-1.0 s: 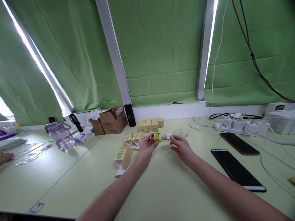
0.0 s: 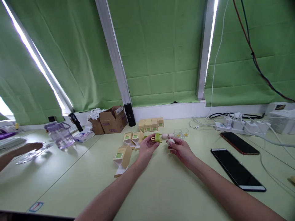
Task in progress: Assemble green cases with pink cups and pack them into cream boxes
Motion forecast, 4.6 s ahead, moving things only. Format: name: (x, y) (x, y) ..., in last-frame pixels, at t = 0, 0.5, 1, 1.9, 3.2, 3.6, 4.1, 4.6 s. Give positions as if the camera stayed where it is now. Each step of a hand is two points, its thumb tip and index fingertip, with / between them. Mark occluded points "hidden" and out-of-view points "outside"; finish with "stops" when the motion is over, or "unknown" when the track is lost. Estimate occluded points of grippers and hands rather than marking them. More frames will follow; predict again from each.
green case lid: (158, 138) (160, 140) (163, 142) (163, 141) (160, 142) (160, 142) (160, 144) (162, 142)
small pink cup: (171, 142) (168, 140) (168, 142) (166, 141) (164, 145) stops
left hand: (160, 143)/(156, 135) (163, 147)/(160, 137) (164, 150)/(162, 138) (165, 146)/(162, 138) (165, 143)/(167, 139) (164, 142)/(166, 141) (167, 146)/(166, 138) (165, 144)/(164, 137)
right hand: (168, 142)/(168, 140) (168, 140)/(167, 138) (167, 141)/(165, 141) (169, 139)/(166, 145) (168, 148)/(162, 140) (167, 148)/(161, 140) (167, 148)/(160, 141) (166, 149)/(162, 138)

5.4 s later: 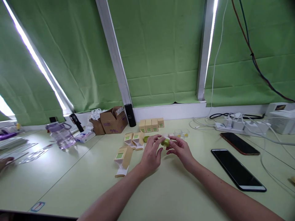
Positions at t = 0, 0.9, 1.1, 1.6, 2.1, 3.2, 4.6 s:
green case lid: (165, 142) (163, 142) (161, 140) (159, 138) (158, 137) (154, 134) (162, 141)
small pink cup: hidden hidden (164, 143) (163, 141) (161, 140) (157, 138) hidden
clear case base: hidden hidden hidden (179, 139) (166, 148) (170, 142) (166, 147)
left hand: (160, 149)/(165, 140) (164, 145)/(163, 140) (163, 142)/(162, 141) (161, 139)/(162, 142) (158, 138)/(160, 141) (154, 136)/(157, 139) (163, 144)/(162, 140)
right hand: (169, 141)/(168, 139) (171, 139)/(169, 143) (176, 138)/(175, 140) (183, 140)/(180, 140) (171, 149)/(168, 151) (176, 137)/(170, 140) (167, 149)/(167, 139)

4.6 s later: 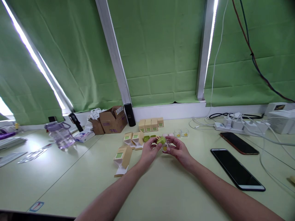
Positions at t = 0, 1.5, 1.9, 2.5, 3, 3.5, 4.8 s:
green case lid: (162, 141) (162, 144) (163, 142) (165, 141) (167, 139) (166, 142) (165, 150)
clear case base: (166, 147) (163, 148) (164, 147) (165, 145) (169, 144) (167, 144) (166, 155)
left hand: (163, 144)/(162, 139) (165, 149)/(163, 141) (166, 149)/(161, 139) (164, 144)/(161, 139) (160, 142)/(160, 140) (164, 144)/(162, 140) (166, 158)/(166, 146)
right hand: (167, 149)/(166, 139) (164, 151)/(164, 142) (165, 148)/(166, 138) (168, 143)/(166, 138) (174, 139)/(170, 138) (172, 141)/(170, 136) (174, 141)/(174, 136)

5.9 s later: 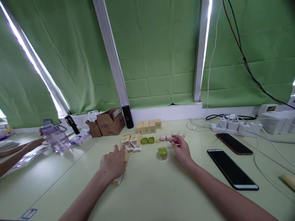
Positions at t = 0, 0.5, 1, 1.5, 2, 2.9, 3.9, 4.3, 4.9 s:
cream cardboard box: (123, 161) (152, 137) (169, 133) (164, 141) (162, 144) (157, 138) (162, 140) stops
left hand: (123, 161)/(124, 149) (149, 144)/(149, 132) (165, 148)/(167, 136) (157, 145)/(159, 133) (155, 146)/(158, 144) (154, 139)/(150, 131) (161, 147)/(157, 136) (160, 145)/(158, 137) (162, 145)/(159, 138)
right hand: (171, 141)/(171, 137) (169, 141)/(169, 138) (166, 140)/(165, 137) (169, 147)/(166, 134) (172, 144)/(171, 134) (171, 144)/(169, 134) (170, 143)/(165, 136) (167, 146)/(164, 137) (166, 146)/(165, 137)

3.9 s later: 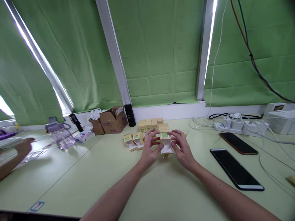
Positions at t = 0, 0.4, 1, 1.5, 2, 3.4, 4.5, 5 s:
left hand: (163, 145)/(160, 134) (162, 143)/(160, 135) (164, 143)/(161, 136) (165, 144)/(163, 135) (168, 151)/(162, 132) (161, 142)/(159, 135) (164, 145)/(159, 135) (164, 143)/(159, 135)

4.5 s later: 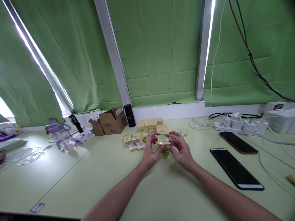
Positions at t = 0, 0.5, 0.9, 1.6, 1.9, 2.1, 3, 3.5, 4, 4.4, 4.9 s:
green case lid: (165, 150) (165, 150) (165, 150) (165, 150) (165, 150) (165, 150) (171, 144) (171, 144) (171, 143) (176, 133) (169, 138)
clear case base: (165, 155) (165, 155) (165, 155) (165, 155) (165, 155) (165, 155) (170, 149) (170, 149) (170, 148) (172, 135) (165, 138)
cream cardboard box: (163, 136) (163, 136) (163, 137) (163, 130) (157, 133) (154, 131) (161, 147) (161, 147) (161, 147) (163, 148) (165, 151)
left hand: (164, 145)/(159, 135) (163, 144)/(159, 136) (163, 143)/(158, 137) (160, 142)/(158, 132) (158, 140)/(153, 131) (157, 138)/(150, 131) (160, 152)/(157, 140) (157, 143)/(158, 142) (155, 142)/(157, 137) (157, 145)/(159, 137) (160, 146)/(161, 138)
right hand: (168, 145)/(166, 136) (168, 143)/(166, 136) (168, 143)/(166, 137) (166, 148)/(164, 136) (167, 151)/(163, 135) (167, 151)/(162, 139) (175, 148)/(171, 144) (175, 148)/(171, 144) (175, 148)/(172, 142) (174, 137)/(177, 131) (170, 143)/(170, 135)

